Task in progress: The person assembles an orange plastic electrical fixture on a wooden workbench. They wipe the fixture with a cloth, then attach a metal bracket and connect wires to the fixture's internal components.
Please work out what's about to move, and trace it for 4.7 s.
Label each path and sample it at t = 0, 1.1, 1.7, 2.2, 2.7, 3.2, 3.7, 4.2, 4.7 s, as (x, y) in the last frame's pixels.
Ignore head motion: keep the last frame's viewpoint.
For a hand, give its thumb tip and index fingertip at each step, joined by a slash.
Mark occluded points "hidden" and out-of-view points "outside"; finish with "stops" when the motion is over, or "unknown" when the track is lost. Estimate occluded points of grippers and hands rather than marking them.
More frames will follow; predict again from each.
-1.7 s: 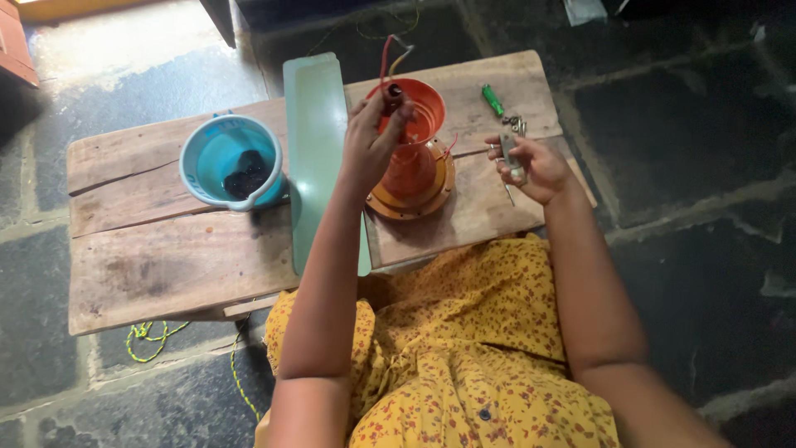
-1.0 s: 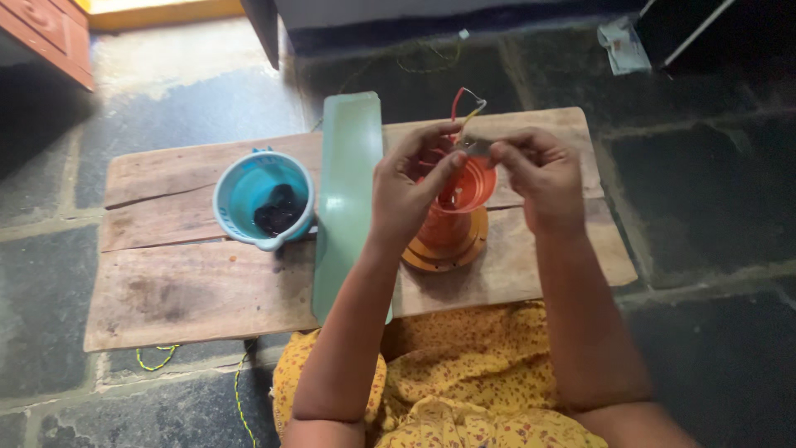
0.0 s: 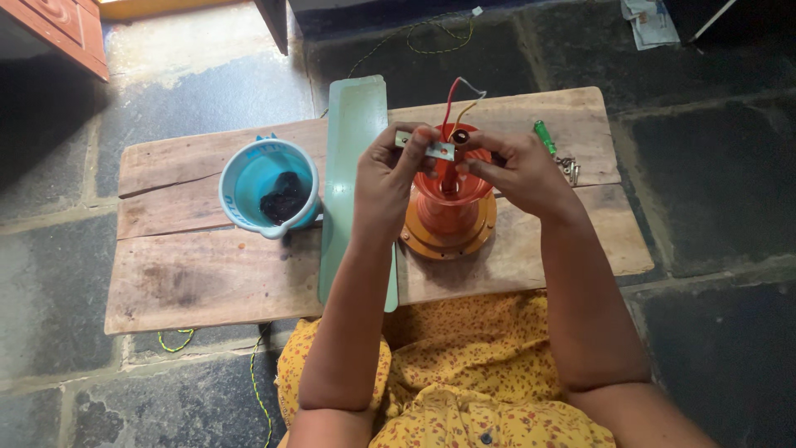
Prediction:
curved metal bracket plate: (425, 146) (421, 128) (430, 118) (440, 124) (435, 119) (434, 108) (434, 116) (442, 137) (459, 178)
curved metal bracket plate: (498, 158) (502, 154) (494, 157) (488, 158) (542, 143) (573, 131) (506, 143) (544, 144) (503, 156)
left hand: (423, 133)/(436, 135) (438, 139)/(421, 95) (440, 140)/(428, 107) (442, 146)/(436, 122) (439, 142)/(433, 120) (442, 136)/(434, 113) (442, 141)/(436, 120) (453, 151)/(466, 151) (507, 178)/(485, 176)
right hand: (464, 164)/(455, 146) (465, 160)/(459, 141) (451, 166)/(455, 147) (442, 170)/(454, 141) (547, 159)/(510, 129) (564, 130)/(576, 109) (505, 152)/(500, 144) (559, 144)/(552, 143) (614, 105)/(612, 106)

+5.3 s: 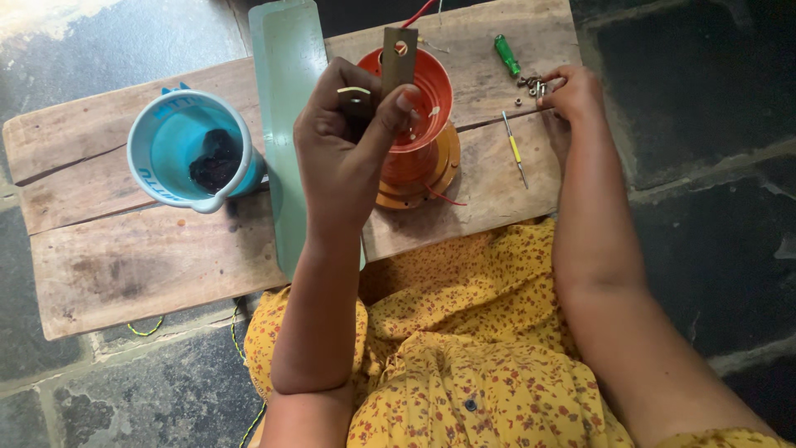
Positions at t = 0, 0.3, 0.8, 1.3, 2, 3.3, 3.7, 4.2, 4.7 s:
curved metal bracket plate: (354, 102) (351, 101) (338, 97) (329, 97) (336, 111) (342, 101) (339, 100) (339, 100) (351, 99)
curved metal bracket plate: (398, 65) (396, 63) (378, 56) (368, 46) (379, 47) (410, 73) (405, 77) (407, 68) (414, 68)
long steel bolt: (540, 92) (546, 90) (555, 107) (518, 33) (383, 90) (411, 64) (401, 72) (389, 76) (399, 65)
orange fan motor fixture with rod and wires: (412, 141) (412, 141) (412, 141) (412, 141) (412, 141) (399, 148) stops
left hand: (405, 93)/(388, 102) (404, 94)/(387, 100) (386, 84)/(381, 83) (376, 88)/(365, 66) (381, 89)/(381, 74) (376, 86)/(372, 75) (375, 87)/(371, 76) (376, 85)/(376, 71) (385, 88)/(381, 59)
right hand: (537, 104)/(544, 79) (540, 101)/(549, 88) (557, 95)/(564, 88) (546, 23)/(565, 8) (411, 86)/(433, 76) (441, 60)/(450, 45) (427, 72)/(442, 58) (425, 72)/(424, 51) (428, 61)/(432, 41)

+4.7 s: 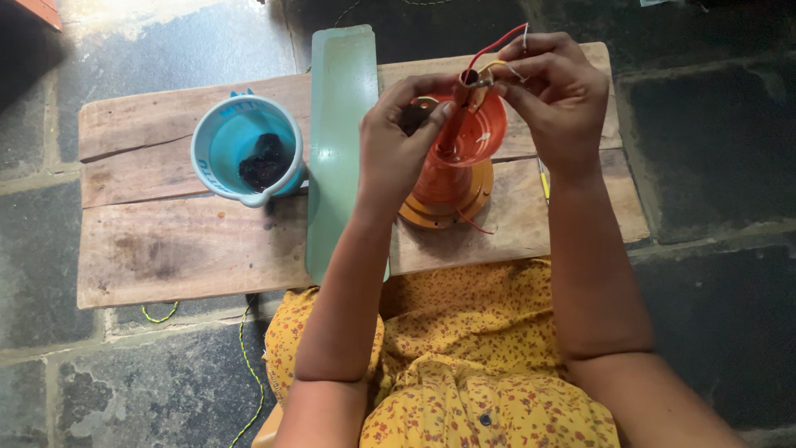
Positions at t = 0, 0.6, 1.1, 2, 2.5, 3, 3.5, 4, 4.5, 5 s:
curved metal bracket plate: (419, 111) (441, 112) (443, 108) (445, 110) (432, 88) (417, 61) (440, 72) (435, 70) (420, 75) (427, 95)
curved metal bracket plate: (481, 91) (490, 84) (490, 83) (492, 84) (477, 83) (477, 83) (475, 86) (467, 88) stops
long steel bolt: (481, 83) (480, 85) (485, 86) (467, 87) (458, 82) (458, 82) (464, 82) (459, 82) stops
left hand: (451, 105)/(453, 80) (471, 106)/(466, 79) (479, 107)/(470, 87) (478, 107)/(468, 84) (408, 83)/(426, 65) (408, 87)/(428, 58) (431, 89)/(433, 69) (428, 88)/(436, 69) (415, 82)/(421, 72) (418, 88)/(429, 72)
right hand: (492, 87)/(500, 71) (495, 82)/(513, 73) (502, 84)/(518, 75) (504, 87)/(512, 71) (515, 80)/(512, 77) (511, 82)/(507, 79) (483, 102)/(482, 71) (475, 95)/(482, 72) stops

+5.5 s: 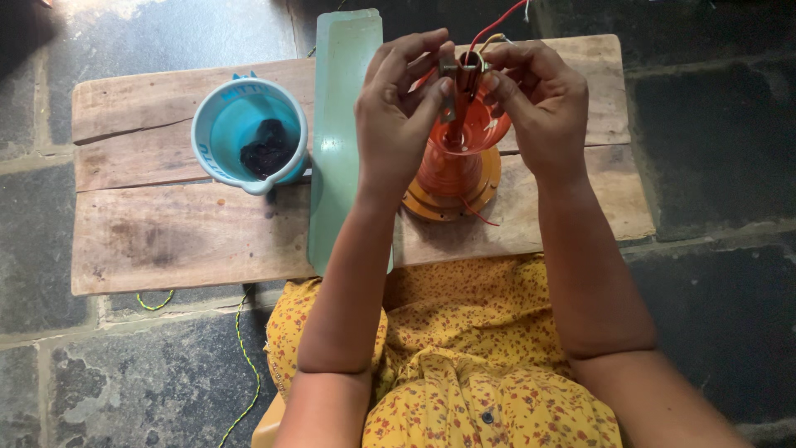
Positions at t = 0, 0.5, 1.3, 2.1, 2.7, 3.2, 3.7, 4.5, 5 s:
curved metal bracket plate: (446, 85) (449, 78) (453, 75) (456, 66) (469, 54) (477, 49) (466, 70) stops
curved metal bracket plate: (479, 72) (479, 72) (478, 71) (483, 70) (493, 47) (496, 49) (496, 67) stops
long steel bolt: (465, 67) (466, 70) (465, 67) (469, 68) (480, 82) (483, 78) (485, 62) stops
small steel nut: hidden hidden hidden hidden hidden hidden hidden (560, 127) (543, 117)
left hand: (443, 82)/(438, 39) (440, 78)/(451, 54) (443, 85)/(442, 59) (444, 77)/(446, 55) (455, 82)/(449, 51) (455, 82)/(455, 51) (453, 85)/(452, 66) (447, 77)/(442, 56) (445, 74)/(443, 55)
right hand: (487, 75)/(492, 58) (487, 75)/(491, 60) (516, 62)/(498, 65) (489, 80)/(484, 53) (494, 82)/(516, 40) (499, 79)/(503, 51) (518, 77)/(512, 58) (562, 131)/(564, 124) (546, 121)/(551, 113)

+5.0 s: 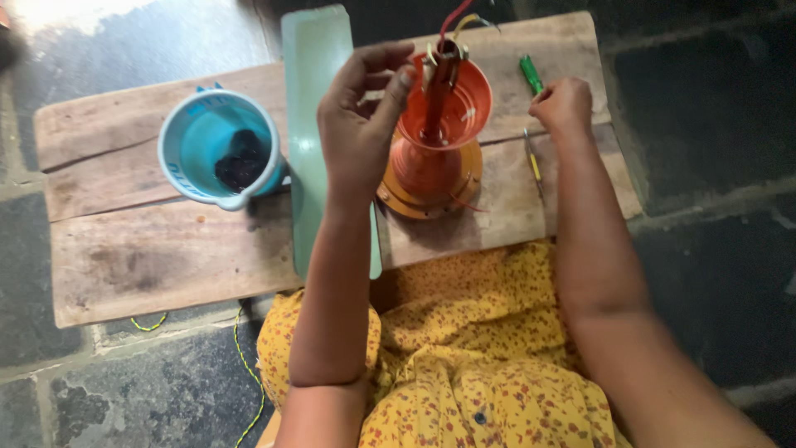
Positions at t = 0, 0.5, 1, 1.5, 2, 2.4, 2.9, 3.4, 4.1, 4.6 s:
curved metal bracket plate: (429, 65) (429, 65) (429, 65) (425, 71) (433, 71) (432, 71) (429, 79) (427, 78) (429, 78) (435, 87)
long steel bolt: (445, 55) (445, 55) (445, 55) (437, 67) (443, 66) (443, 67) (444, 71) stops
small steel nut: (523, 105) (467, 88) (412, 73) (419, 71) (434, 71) (437, 71) (431, 76) (429, 80) (427, 78) (423, 81)
orange fan motor fixture with rod and wires: (434, 146) (434, 146) (434, 146) (428, 154) (425, 157) (421, 160) (425, 160) (425, 162) (430, 157) (439, 158)
left hand: (411, 74)/(408, 54) (454, 116)/(459, 76) (413, 84)/(411, 61) (416, 85)/(416, 55) (427, 84)/(429, 57) (428, 87)/(431, 58) (434, 85)/(425, 76) (429, 91)/(429, 62) (420, 83)/(417, 55) (382, 77)/(390, 52)
right hand: (530, 107)/(534, 98) (476, 97)/(483, 79) (493, 62)/(491, 42) (470, 69)/(467, 45) (475, 60)/(475, 44) (478, 60)/(476, 46) (476, 66)/(478, 47) (474, 69)/(477, 51) (471, 71)/(471, 52) (471, 73)/(471, 54)

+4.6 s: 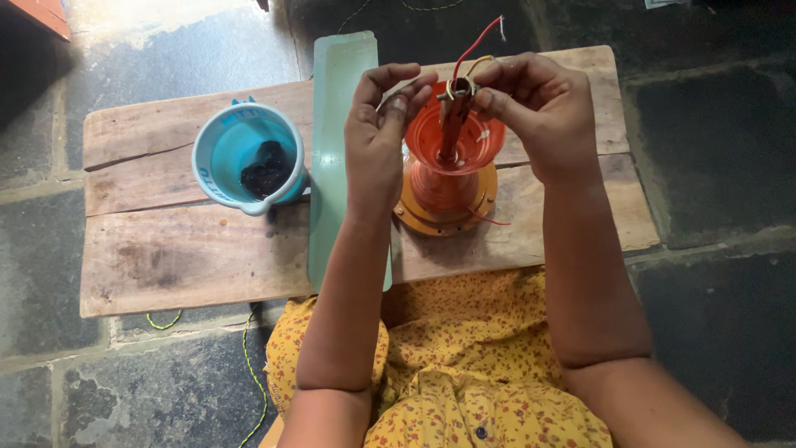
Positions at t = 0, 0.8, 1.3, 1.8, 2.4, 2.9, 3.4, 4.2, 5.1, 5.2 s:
left hand: (402, 94)/(411, 72) (424, 100)/(425, 85) (422, 109)/(430, 95) (427, 118)/(427, 96) (432, 117)/(426, 87) (433, 118)/(425, 73) (438, 118)/(431, 99) (424, 108)/(418, 87) (428, 115)/(429, 94) (420, 102)/(417, 80)
right hand: (484, 93)/(485, 77) (481, 103)/(483, 82) stops

